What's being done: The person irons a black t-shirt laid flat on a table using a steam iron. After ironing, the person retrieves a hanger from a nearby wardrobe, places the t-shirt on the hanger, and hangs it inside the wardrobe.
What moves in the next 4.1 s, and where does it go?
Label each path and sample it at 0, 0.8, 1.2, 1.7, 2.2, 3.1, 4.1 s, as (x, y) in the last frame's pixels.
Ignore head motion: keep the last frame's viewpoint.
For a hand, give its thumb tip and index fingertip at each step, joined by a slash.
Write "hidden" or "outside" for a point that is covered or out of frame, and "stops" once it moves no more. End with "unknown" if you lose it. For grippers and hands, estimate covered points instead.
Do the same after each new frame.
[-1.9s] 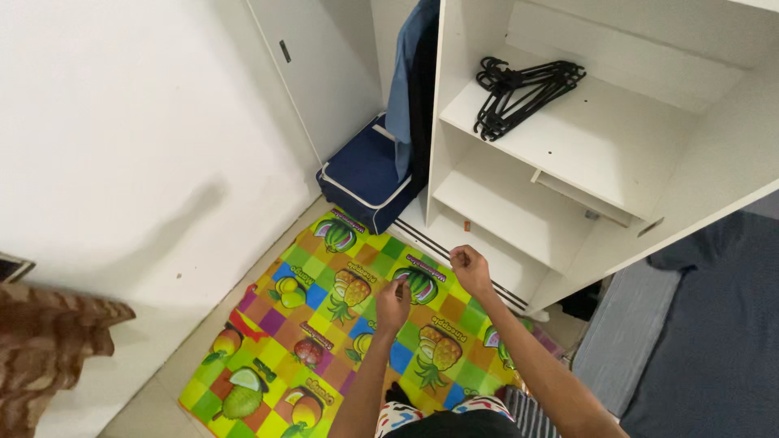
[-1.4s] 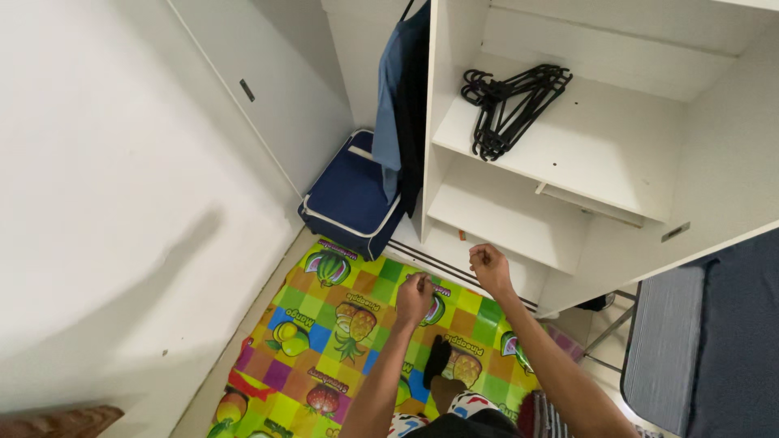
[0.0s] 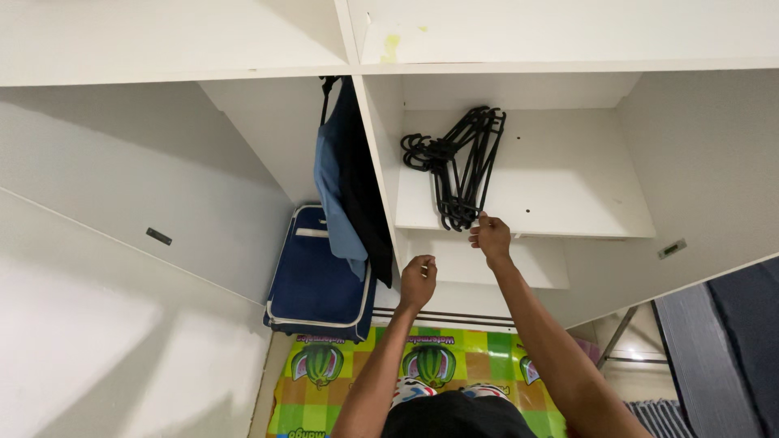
black plastic hanger: (475, 168) (474, 182) (460, 206) (453, 215) (455, 275) (462, 394) outside
left hand: (434, 261)/(433, 257) (432, 285)/(432, 280) (434, 273)/(443, 272) (438, 275)/(447, 272) (413, 337)/(421, 336) (398, 391)/(398, 391) outside/(629, 437)
right hand: (482, 212)/(476, 222) (477, 240)/(474, 240) (472, 267)/(469, 266) (458, 292)/(456, 288) (501, 295)/(507, 284) (507, 406)/(520, 382) outside

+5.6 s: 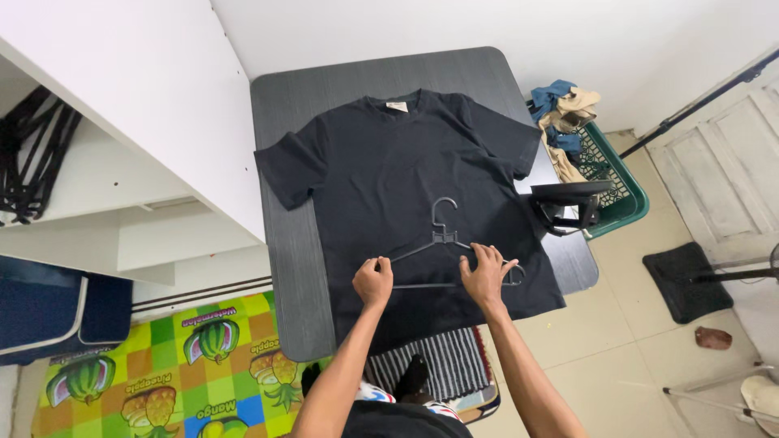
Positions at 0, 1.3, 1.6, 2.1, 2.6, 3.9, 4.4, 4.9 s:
black plastic hanger: (446, 262) (425, 198) (417, 179) (417, 150) (424, 111) (414, 82) (374, 85) (370, 83)
black t-shirt: (420, 213) (420, 213) (420, 213) (420, 213) (420, 213) (402, 199) (401, 189) (404, 190)
left hand: (382, 257)/(382, 267) (367, 204)/(369, 215) (362, 197)/(365, 206) (370, 168)/(372, 179) (356, 133)/(358, 132) (354, 92)/(351, 94) (357, 81)/(354, 82) (356, 80)/(351, 80)
right hand: (463, 260)/(474, 246) (444, 193)/(450, 178) (433, 173)/(438, 159) (421, 137)/(423, 123) (428, 100)/(430, 88) (421, 72)/(425, 65) (377, 75)/(381, 72) (376, 73)/(379, 67)

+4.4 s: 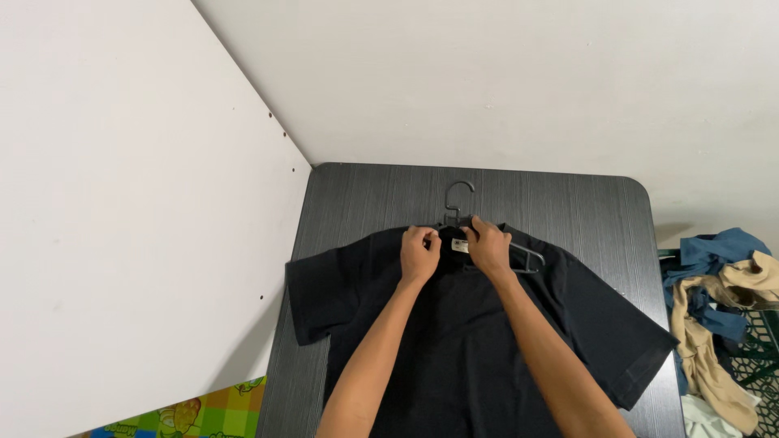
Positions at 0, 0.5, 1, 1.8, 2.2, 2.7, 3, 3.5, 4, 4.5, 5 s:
black plastic hanger: (458, 238) (453, 238) (449, 239) (437, 242) (430, 244) (424, 243) stops
left hand: (435, 234)/(432, 232) (434, 233)/(431, 227) (431, 228)/(429, 226) (433, 232)/(428, 226) (428, 232)/(417, 221) (482, 274)/(480, 263) (483, 269)/(478, 264) (486, 265)/(484, 261) (489, 261)/(483, 255) (481, 242)/(485, 234) (474, 241)/(483, 229)
right hand: (466, 228)/(473, 223) (464, 228)/(470, 220) (459, 235)/(465, 224) (459, 235)/(459, 225) (512, 252)/(505, 240) (509, 256)/(496, 240) (520, 249)/(515, 240) (532, 245)/(532, 241) (518, 255)/(528, 251) (520, 250)/(523, 247) (528, 244)/(530, 246)

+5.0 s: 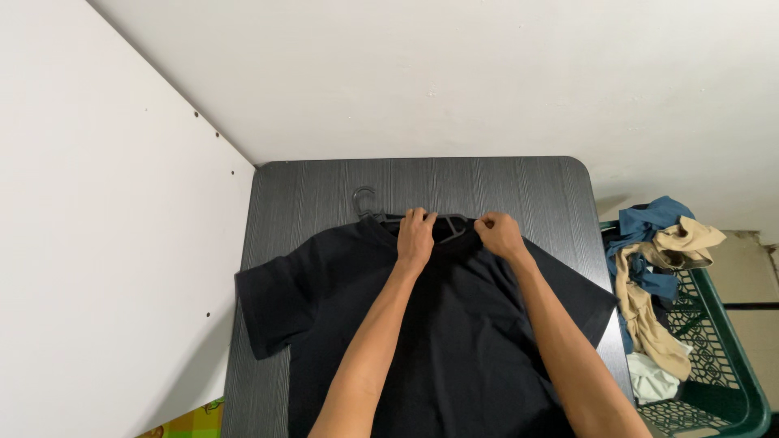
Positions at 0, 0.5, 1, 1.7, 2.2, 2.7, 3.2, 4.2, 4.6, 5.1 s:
black plastic hanger: (377, 234) (385, 241) (382, 236) (419, 229) (423, 222) (423, 220) (418, 223) (418, 218) stops
left hand: (427, 226)/(434, 212) (439, 244)/(439, 235) (361, 238)/(352, 225) (382, 240)/(376, 221) (373, 231)/(365, 213) (374, 228)/(369, 218) (380, 220)/(378, 213) (373, 220)/(374, 213) (376, 222)/(373, 210) (370, 222)/(367, 214)
right hand: (478, 222)/(481, 224) (468, 210)/(472, 210) (427, 238)/(424, 226) (436, 222)/(438, 218) (439, 215)/(441, 209) (439, 210)/(438, 204) (433, 218)/(435, 212) (439, 212)/(442, 205) (441, 210)/(444, 204) (437, 207)/(438, 200)

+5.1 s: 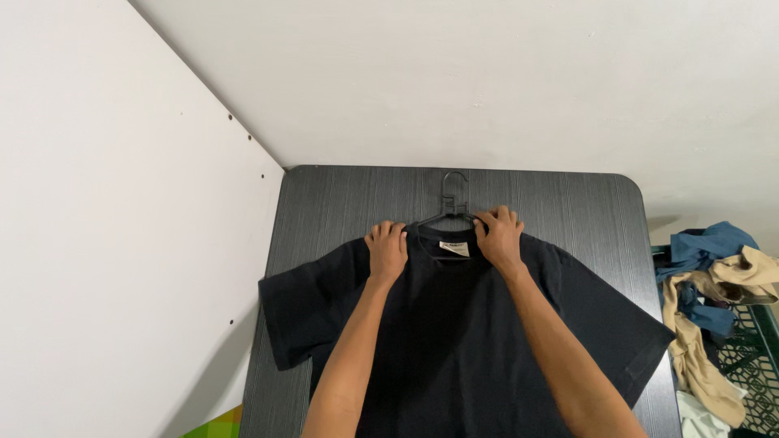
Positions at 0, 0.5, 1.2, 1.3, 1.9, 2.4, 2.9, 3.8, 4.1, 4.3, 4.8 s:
black plastic hanger: (454, 229) (451, 228) (450, 234) (447, 242) (390, 309) (362, 377) (351, 432) outside outside outside outside
black t-shirt: (453, 352) (453, 351) (451, 372) (449, 385) outside outside outside outside outside outside outside
left hand: (405, 234)/(403, 225) (406, 233)/(402, 226) (390, 240)/(374, 243) (384, 247)/(367, 248) (307, 330)/(294, 329) (296, 390)/(283, 368) outside outside outside outside outside
right hand: (477, 223)/(478, 216) (478, 223)/(485, 217) (487, 229)/(497, 226) (484, 235)/(495, 232) (443, 298)/(446, 288) (421, 367)/(424, 357) (446, 429)/(452, 393) outside/(368, 435) outside outside outside

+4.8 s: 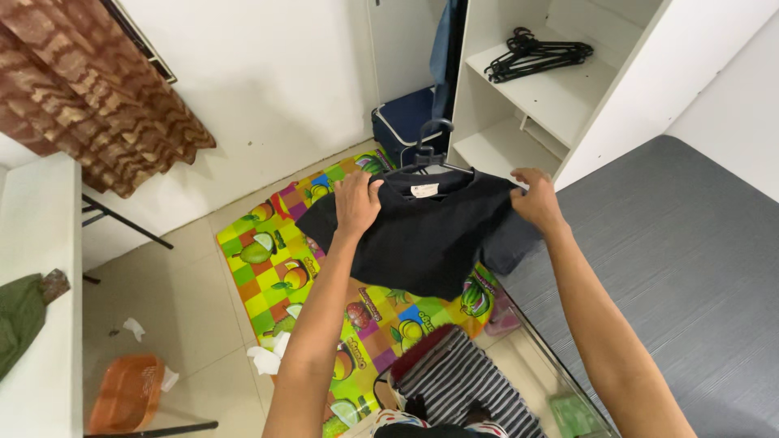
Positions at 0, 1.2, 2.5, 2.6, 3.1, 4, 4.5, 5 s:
black plastic hanger: (427, 174) (387, 165) (368, 186) (365, 188) (345, 193) (302, 190) (295, 200) (301, 191)
black t-shirt: (422, 236) (377, 220) (369, 246) (370, 246) (350, 244) (309, 243) (308, 242) (310, 237)
left hand: (379, 181)/(370, 178) (332, 200)/(321, 178) (302, 224)/(294, 221) (300, 227)/(291, 225) (308, 219)/(297, 211) (263, 206)/(253, 208) (245, 226)/(238, 215) (258, 215)/(251, 216)
right hand: (517, 190)/(514, 174) (430, 156)/(437, 152) (408, 180)/(411, 173) (407, 179)/(410, 172) (385, 184)/(391, 180) (343, 187)/(346, 177) (340, 189)/(345, 184) (365, 183)/(360, 169)

